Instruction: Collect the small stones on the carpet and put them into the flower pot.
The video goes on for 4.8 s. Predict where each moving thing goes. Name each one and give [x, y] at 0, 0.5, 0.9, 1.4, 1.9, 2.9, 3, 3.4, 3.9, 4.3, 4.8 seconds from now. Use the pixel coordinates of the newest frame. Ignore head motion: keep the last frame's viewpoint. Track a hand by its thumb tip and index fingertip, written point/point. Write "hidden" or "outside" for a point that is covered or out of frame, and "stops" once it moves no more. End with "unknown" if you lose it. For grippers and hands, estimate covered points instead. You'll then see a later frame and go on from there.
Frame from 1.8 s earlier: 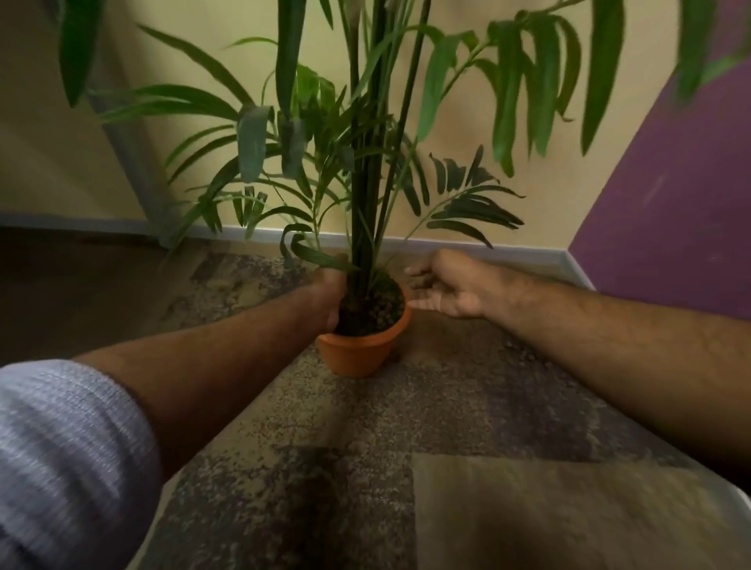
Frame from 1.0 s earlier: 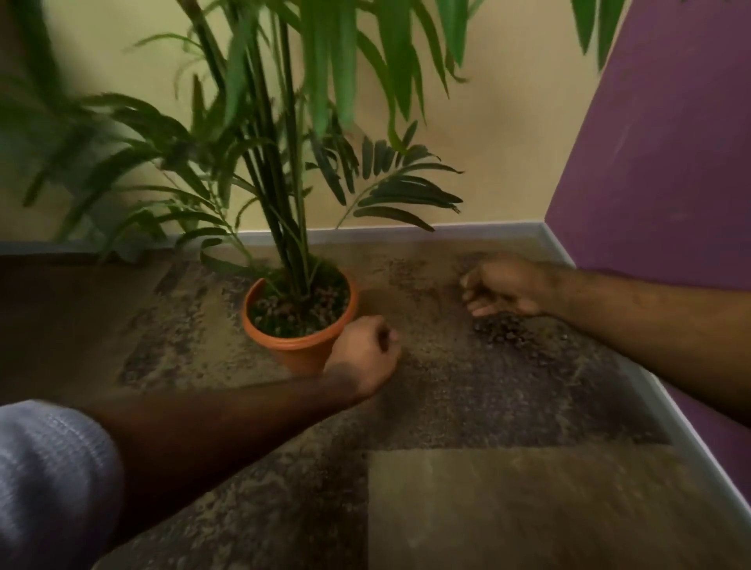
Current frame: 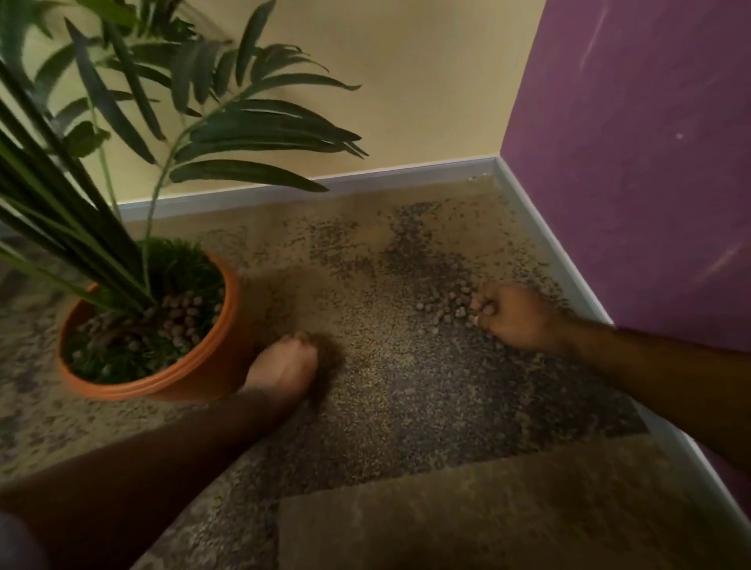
handful of small brown stones: [455, 308] [455, 308] [455, 308] [478, 320] [501, 337] [507, 311] [508, 315] [469, 334] hidden hidden hidden
handful of small brown stones: hidden [442, 310] [442, 310] [449, 326] [431, 342] [404, 348] [398, 350] [385, 351] hidden hidden hidden
left hand: [315, 352]/[316, 355] [431, 371]/[426, 365] [446, 343]/[444, 315] [439, 329]/[449, 306] [425, 349]/[433, 343] [408, 346]/[412, 338] [403, 342]/[412, 333] [391, 324]/[391, 338] [419, 360]/[408, 350] [418, 358]/[410, 352] [404, 347]/[399, 348]
right hand: [479, 321]/[476, 318] [496, 330]/[506, 300] [480, 338]/[491, 301] [486, 332]/[475, 314] [507, 353]/[491, 344] [508, 294]/[499, 293] [504, 290]/[501, 299] [452, 334]/[465, 341] [446, 353]/[436, 332] [453, 505]/[442, 482] [468, 535]/[456, 514]

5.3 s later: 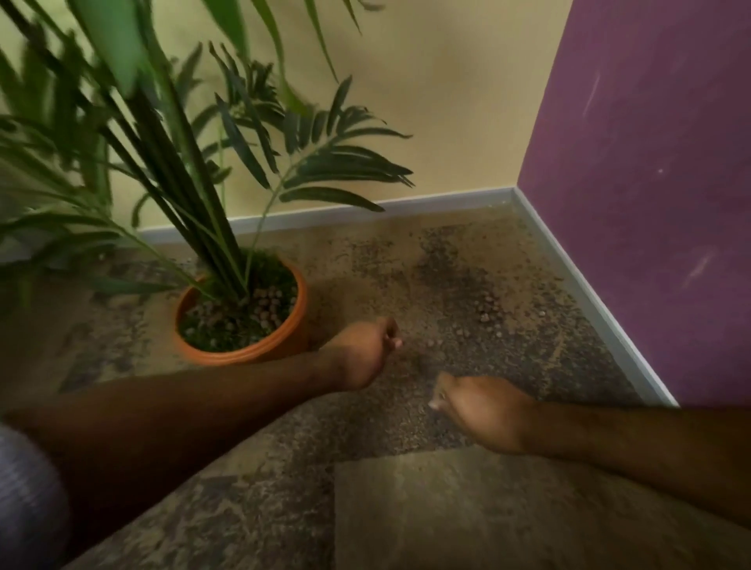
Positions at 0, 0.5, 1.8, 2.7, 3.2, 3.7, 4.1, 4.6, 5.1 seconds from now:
handful of small brown stones: [390, 337] [207, 344] hidden hidden hidden hidden hidden hidden hidden
handful of small brown stones: [488, 310] [488, 310] [488, 310] [488, 310] [488, 310] [488, 310] [486, 313] [486, 319] [498, 334]
left hand: [399, 335]/[394, 339] [218, 321]/[230, 325] [111, 245]/[198, 260] [320, 302]/[318, 317] [418, 359]/[405, 332] [474, 340]/[479, 313] [453, 345]/[465, 336] [430, 344]/[439, 340] [417, 344]/[426, 333]
right hand: [429, 402]/[439, 401] [315, 280]/[318, 294] [261, 246]/[237, 264] [439, 279]/[431, 289] [507, 326]/[501, 322] [501, 335]/[506, 312] [480, 316]/[481, 285] [483, 320]/[481, 316] [511, 335]/[501, 333]

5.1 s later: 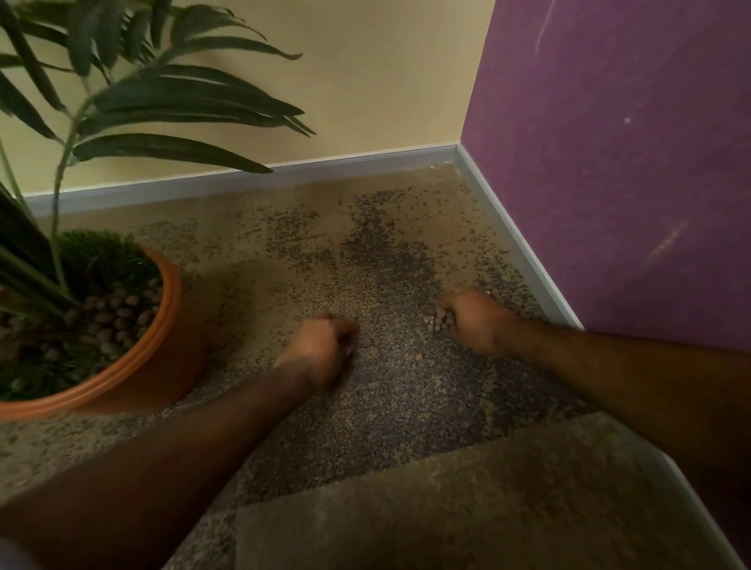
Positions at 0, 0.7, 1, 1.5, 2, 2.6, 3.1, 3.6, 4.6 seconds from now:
handful of small brown stones: [441, 317] [468, 323] [469, 325] [417, 342] hidden hidden hidden [338, 325] [166, 306]
left hand: [345, 342]/[357, 326] [359, 354]/[363, 348] [365, 361]/[364, 350] [366, 350]/[366, 341] [381, 345]/[389, 339] [382, 348]/[386, 339] [332, 357]/[334, 351] [159, 428]/[175, 414] outside
right hand: [454, 323]/[443, 321] [462, 323]/[457, 311] [465, 320]/[463, 310] [421, 353]/[416, 347] [425, 351]/[412, 352] [430, 375]/[428, 390] [401, 375]/[401, 379] [291, 383]/[286, 380] [78, 354]/[62, 330]

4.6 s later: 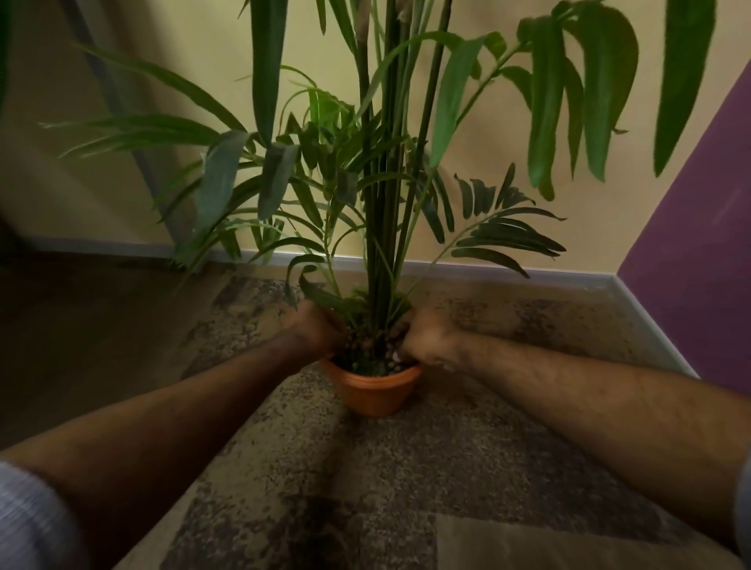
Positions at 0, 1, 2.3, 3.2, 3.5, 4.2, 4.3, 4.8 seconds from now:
left hand: [345, 342]/[344, 337] [478, 371]/[480, 375] [519, 377]/[501, 346] [517, 378]/[499, 348] [516, 378]/[498, 348] [518, 380]/[499, 350] stops
right hand: [396, 357]/[389, 340] [567, 370]/[555, 369] [550, 330]/[549, 312] [522, 323]/[516, 326] [524, 336]/[518, 339] [603, 352]/[616, 359] [594, 352]/[604, 351] [602, 357]/[605, 370]

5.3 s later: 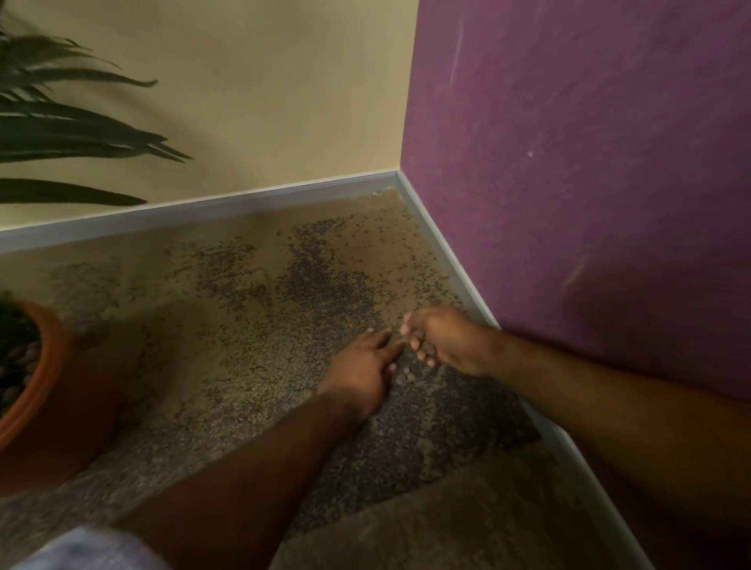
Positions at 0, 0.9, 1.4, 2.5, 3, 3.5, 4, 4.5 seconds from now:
handful of small brown stones: [405, 367] [332, 379] [304, 388] hidden hidden hidden hidden hidden
left hand: [395, 359]/[404, 335] [341, 385]/[349, 383] [322, 391]/[320, 385] unknown
right hand: [408, 325]/[401, 334] [417, 379]/[393, 348] [392, 373]/[395, 363] outside outside outside [396, 313]/[377, 315] [414, 357]/[416, 322]

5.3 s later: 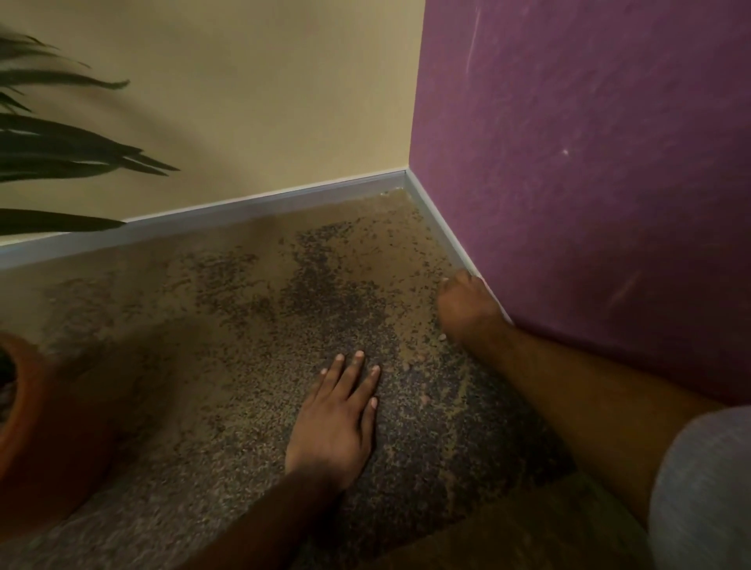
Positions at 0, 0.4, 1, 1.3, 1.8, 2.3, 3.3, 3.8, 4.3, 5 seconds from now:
handful of small brown stones: hidden hidden hidden hidden hidden [458, 371] hidden hidden [342, 386] outside
left hand: [373, 397]/[375, 361] [369, 397]/[371, 365] [359, 405]/[368, 365] [352, 418]/[362, 376] [325, 445]/[330, 449] [316, 452]/[317, 440] [407, 351]/[392, 346] [341, 362]/[334, 367] [94, 469]/[72, 494] outside
right hand: [451, 308]/[451, 297] [456, 311]/[448, 303] [443, 351]/[437, 355] [418, 371]/[398, 366] [402, 391]/[379, 385] [461, 344]/[456, 348] [426, 393]/[418, 371] [433, 396]/[424, 381] [320, 359]/[322, 374] outside

